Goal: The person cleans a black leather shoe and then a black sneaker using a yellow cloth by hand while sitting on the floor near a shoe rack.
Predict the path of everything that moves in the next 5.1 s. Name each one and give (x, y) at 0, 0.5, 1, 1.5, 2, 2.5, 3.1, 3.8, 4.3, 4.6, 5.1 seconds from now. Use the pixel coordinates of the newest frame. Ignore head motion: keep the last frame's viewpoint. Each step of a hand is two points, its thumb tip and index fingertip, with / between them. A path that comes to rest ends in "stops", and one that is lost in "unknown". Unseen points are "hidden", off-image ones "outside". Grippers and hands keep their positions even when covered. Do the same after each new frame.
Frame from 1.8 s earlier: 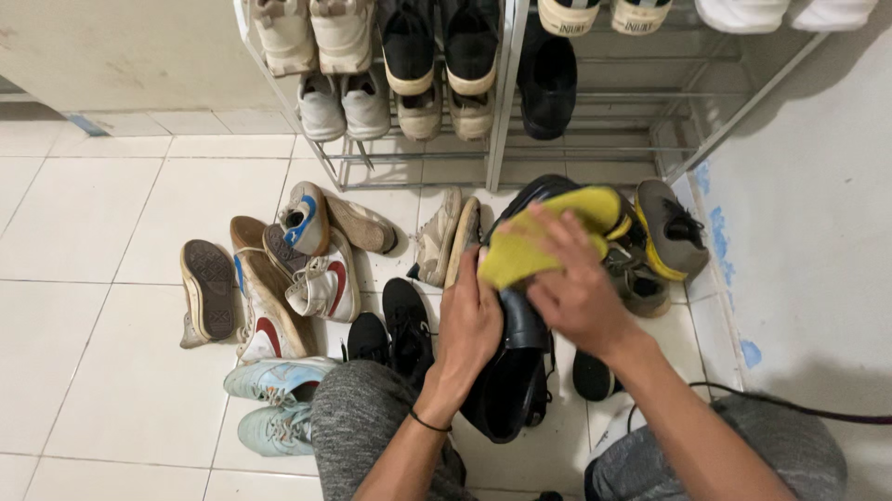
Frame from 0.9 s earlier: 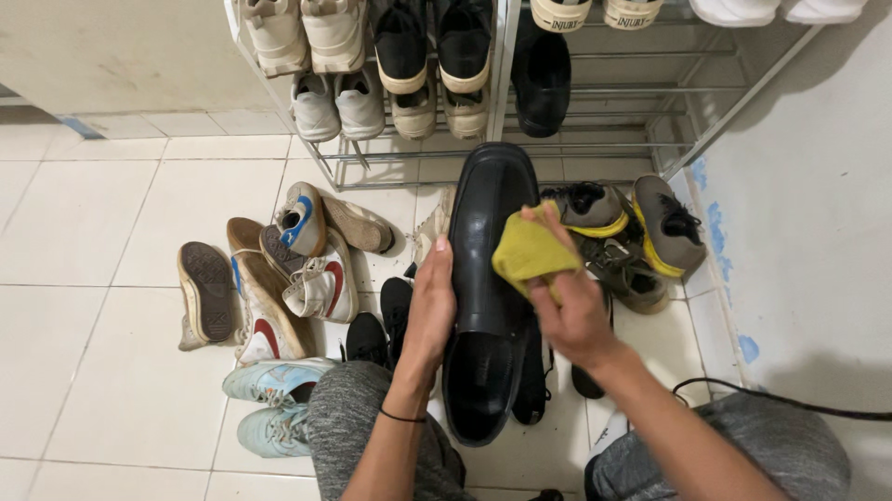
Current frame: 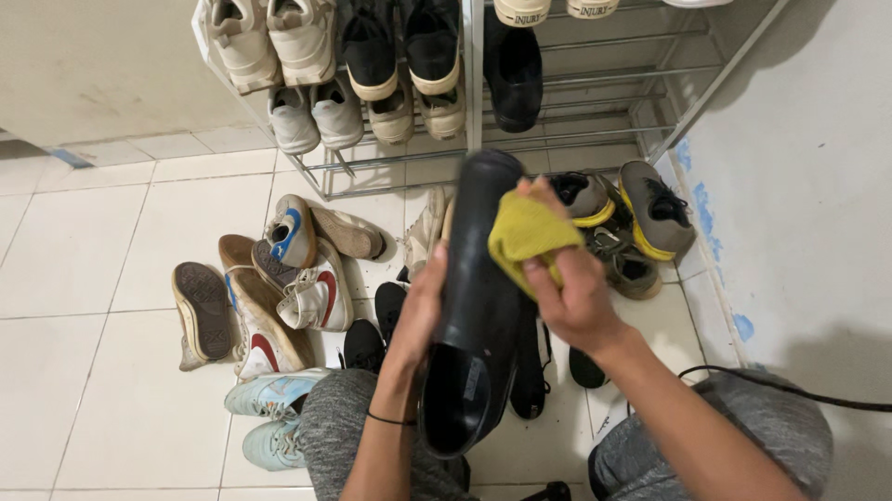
black leather shoe: (474, 302) (482, 312) (494, 316) (496, 317) (508, 318) (492, 314) (478, 306) (480, 305) (479, 300) (484, 304) (473, 299)
yellow cloth: (531, 237) (522, 231) (527, 239) (516, 251) (567, 195) (515, 244) (491, 295) (499, 273) (494, 287) (524, 223) (499, 251)
left hand: (434, 253)/(465, 256) (448, 259)/(474, 261) (463, 270)/(481, 260) (471, 277)/(481, 262) (478, 268)/(480, 253) (453, 277)/(458, 247) (431, 260)/(445, 254) (433, 259)/(456, 262) (428, 262)/(438, 254) (436, 257)/(448, 249) (422, 253)/(448, 246)
right hand: (529, 254)/(531, 202) (511, 271)/(512, 266) (505, 299)/(514, 314) (497, 292)/(477, 291) (526, 237)/(534, 250) (503, 301)/(501, 307) (487, 349)/(474, 337) (488, 328)/(484, 332) (482, 341)/(455, 319) (518, 262)/(506, 233) (489, 303)/(467, 285)

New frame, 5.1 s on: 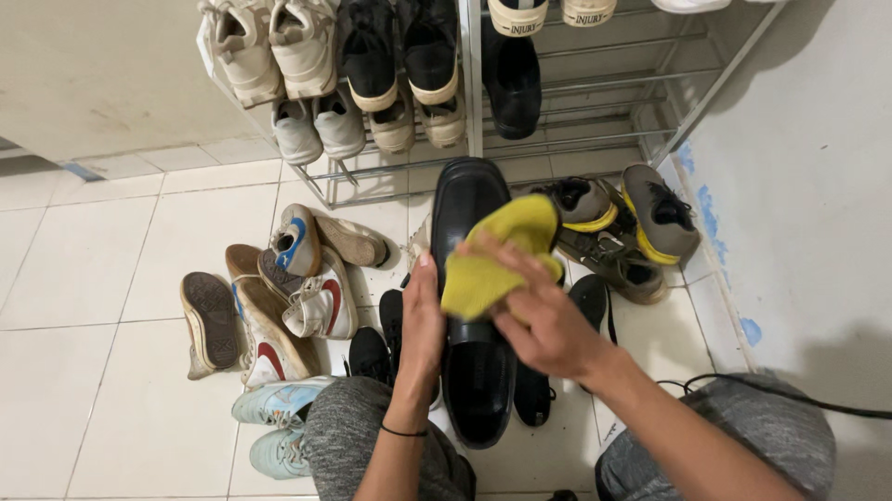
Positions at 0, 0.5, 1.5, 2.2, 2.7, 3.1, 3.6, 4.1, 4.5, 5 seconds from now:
black leather shoe: (477, 302) (473, 297) (495, 304) (504, 293) (501, 301) (514, 310) (506, 306) (499, 303) (499, 304) (502, 314)
yellow cloth: (502, 255) (493, 280) (551, 215) (532, 225) (501, 238) (520, 217) (499, 238) (492, 251) (492, 247) (514, 212)
left hand: (426, 257)/(451, 249) (417, 253)/(431, 245) (446, 258)/(461, 247) (466, 264)/(465, 236) (465, 267)/(455, 224) (473, 272)/(471, 234) (450, 273)/(461, 225) (442, 265)/(454, 223) (443, 262)/(453, 226) (451, 268)/(471, 235)
right hand: (491, 307)/(470, 289) (485, 325)/(468, 295) (526, 240)/(547, 198) (533, 255)/(527, 218) (506, 285)/(492, 265) (513, 254)/(510, 231) (495, 275)/(491, 252) (488, 286)/(478, 264) (485, 283)/(480, 252) (511, 249)/(512, 192)

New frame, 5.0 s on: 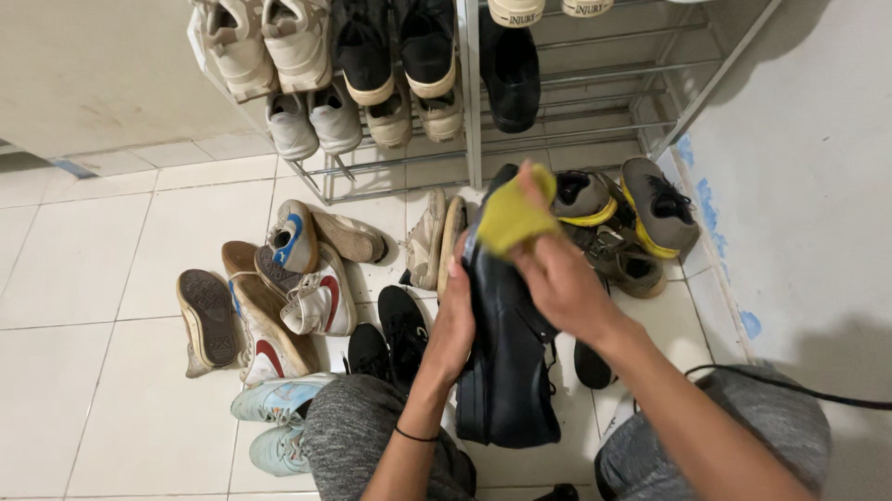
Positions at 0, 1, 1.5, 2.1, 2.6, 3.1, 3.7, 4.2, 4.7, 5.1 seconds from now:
black leather shoe: (505, 312) (503, 317) (483, 304) (478, 299) (473, 295) (470, 295) (465, 296) (470, 295) (462, 290) (453, 287)
yellow cloth: (516, 209) (510, 231) (500, 263) (506, 278) (508, 277) (508, 261) (503, 254) (505, 268) (489, 282) (484, 276)
left hand: (453, 266)/(472, 233) (456, 265)/(472, 240) (415, 255)/(465, 257) (406, 260)/(456, 252) (400, 262)/(446, 248) (394, 262)/(445, 241) (390, 255)/(445, 233) (397, 266)/(442, 246) (421, 256)/(423, 219) (418, 264)/(417, 229)
right hand: (513, 246)/(514, 189) (499, 286)/(487, 275) (509, 295)/(487, 255) (515, 298)/(493, 280) (517, 294)/(494, 274) (514, 281)/(493, 257) (508, 278)/(485, 262) (520, 290)/(493, 247) (504, 319)/(481, 285) (500, 323)/(470, 284)

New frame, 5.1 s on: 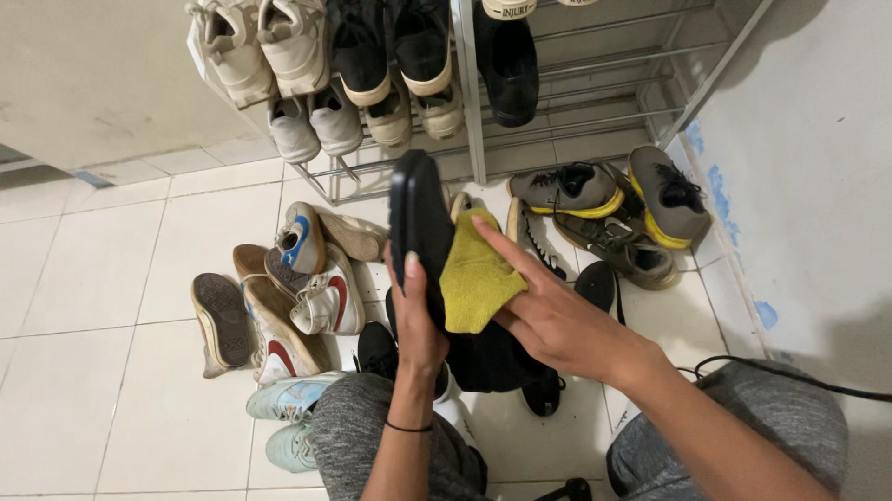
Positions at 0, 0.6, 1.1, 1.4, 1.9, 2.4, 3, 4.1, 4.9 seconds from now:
black leather shoe: (449, 285) (501, 299) (503, 298) (493, 293) (448, 269) (451, 257) (454, 259) (439, 251) (444, 256)
yellow cloth: (477, 273) (515, 237) (522, 213) (487, 236) (480, 261) (493, 251) (498, 250) stops
left hand: (411, 263)/(411, 228) (453, 281)/(460, 232) (455, 288)/(465, 232) (446, 274)/(447, 228) (394, 250)/(373, 236) (402, 256)/(388, 240) (415, 256)/(400, 237) (385, 259)/(372, 238) (401, 262)/(381, 240)
right hand: (494, 320)/(464, 282) (504, 273)/(492, 237) (514, 250)/(510, 192) (487, 276)/(474, 229) (482, 312)/(475, 295) (494, 305)/(475, 291) (488, 311)/(477, 291) (497, 313)/(488, 307) (496, 315)/(486, 303)

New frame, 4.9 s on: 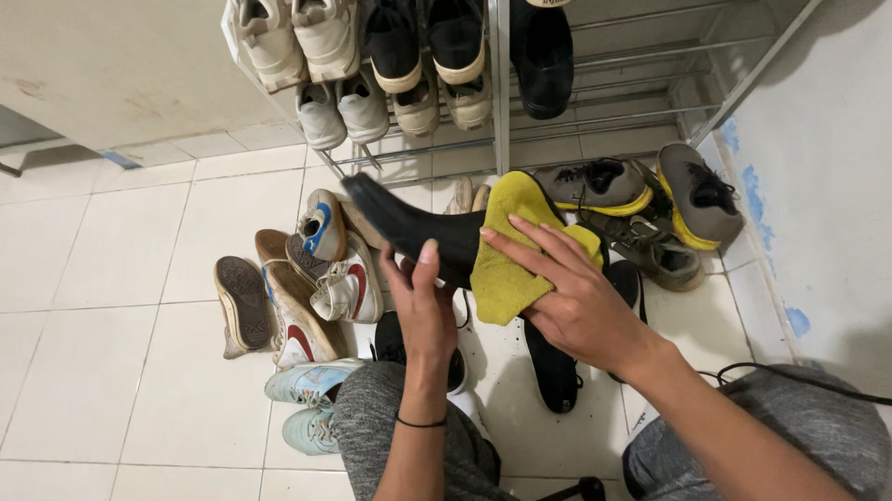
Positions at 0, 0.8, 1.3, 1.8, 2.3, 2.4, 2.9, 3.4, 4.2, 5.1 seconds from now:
black leather shoe: (468, 246) (477, 245) (480, 246) (489, 254) (507, 275) (517, 283) (534, 288) (547, 295) (473, 248) (467, 242)
yellow cloth: (527, 248) (527, 245) (530, 245) (531, 244) (535, 240) (532, 232) (541, 225) (547, 226) (536, 228) (548, 216)
left hand: (425, 251)/(404, 228) (446, 253)/(419, 229) (450, 254)/(426, 230) (459, 257)/(433, 226) (476, 285)/(453, 232) (488, 281)/(461, 229) (502, 290)/(470, 225) (528, 287)/(482, 234) (434, 261)/(409, 250) (423, 263)/(392, 240)
right hand: (522, 308)/(511, 295) (514, 310)/(507, 293) (515, 314)/(510, 300) (516, 310)/(508, 289) (516, 292)/(517, 274) (535, 264)/(543, 276) (543, 243)/(528, 232) (536, 246)/(537, 231) (517, 291)/(512, 275) (522, 273)/(542, 292)

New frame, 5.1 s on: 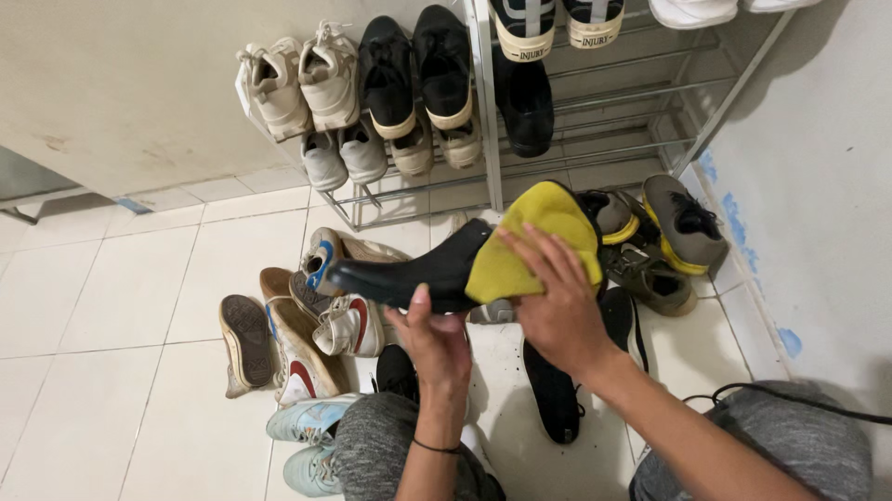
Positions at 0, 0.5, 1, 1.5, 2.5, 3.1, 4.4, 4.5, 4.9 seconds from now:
yellow cloth: (535, 245) (531, 246) (529, 252) (537, 249) (533, 247) (540, 244) (542, 243) (540, 251) (572, 213)
left hand: (420, 291)/(391, 270) (408, 290)/(390, 277) (403, 290)/(391, 279) (401, 292)/(385, 273) (436, 298)/(393, 266) (404, 300)/(391, 265) (398, 295)/(417, 267) (422, 297)/(411, 265) (384, 304)/(401, 269)
right hand: (514, 298)/(533, 315) (503, 302)/(500, 288) (506, 308)/(511, 305) (524, 308)/(527, 307) (516, 303)/(522, 316) (514, 291)/(524, 294) (531, 282)/(533, 287) (514, 310)/(527, 318) (577, 231)/(565, 222)

